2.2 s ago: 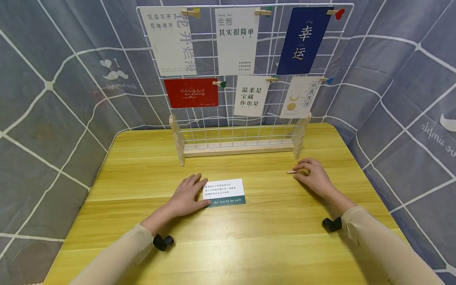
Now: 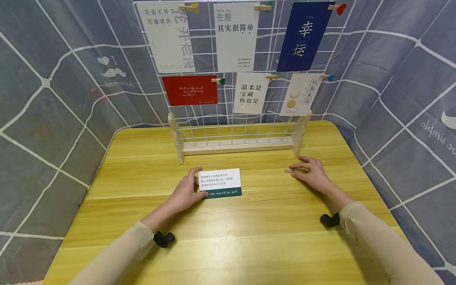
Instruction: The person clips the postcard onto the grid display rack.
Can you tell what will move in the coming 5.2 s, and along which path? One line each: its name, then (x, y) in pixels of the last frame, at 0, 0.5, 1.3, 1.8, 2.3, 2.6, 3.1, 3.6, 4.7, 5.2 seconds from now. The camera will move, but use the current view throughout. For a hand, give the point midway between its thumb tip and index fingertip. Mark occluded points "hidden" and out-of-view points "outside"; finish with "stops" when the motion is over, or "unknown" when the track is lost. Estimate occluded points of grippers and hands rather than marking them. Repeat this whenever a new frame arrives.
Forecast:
white and green postcard: (220, 183) (219, 181) (214, 177) (210, 166) (209, 151) (209, 143) (209, 137) (210, 133) (215, 131) (216, 133)
small wooden clothespin: (289, 170) (289, 170) (293, 168) (292, 170) (278, 157) (264, 146) (247, 135) (241, 128) stops
left hand: (202, 182) (199, 179) (197, 177) (194, 172) (191, 156) (193, 150) (193, 143) (194, 139) (197, 135) (196, 135)
right hand: (290, 171) (290, 170) (293, 171) (293, 171) (277, 158) (264, 149) (248, 138) (243, 130) (242, 125) (243, 126)

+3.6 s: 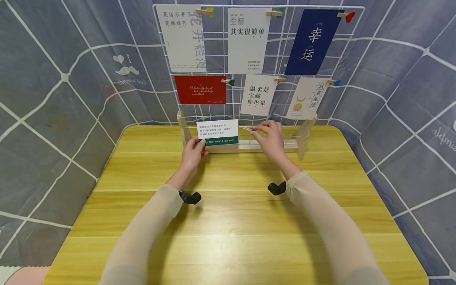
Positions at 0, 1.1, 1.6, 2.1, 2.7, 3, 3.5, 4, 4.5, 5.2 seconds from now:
small wooden clothespin: (248, 129) (247, 125) (248, 126) (248, 125) (246, 124) (245, 123) (242, 123) stops
left hand: (202, 138) (204, 134) (203, 134) (202, 131) (200, 131) stops
right hand: (249, 131) (248, 126) (250, 127) (250, 126) (248, 124) (246, 124) (243, 122) stops

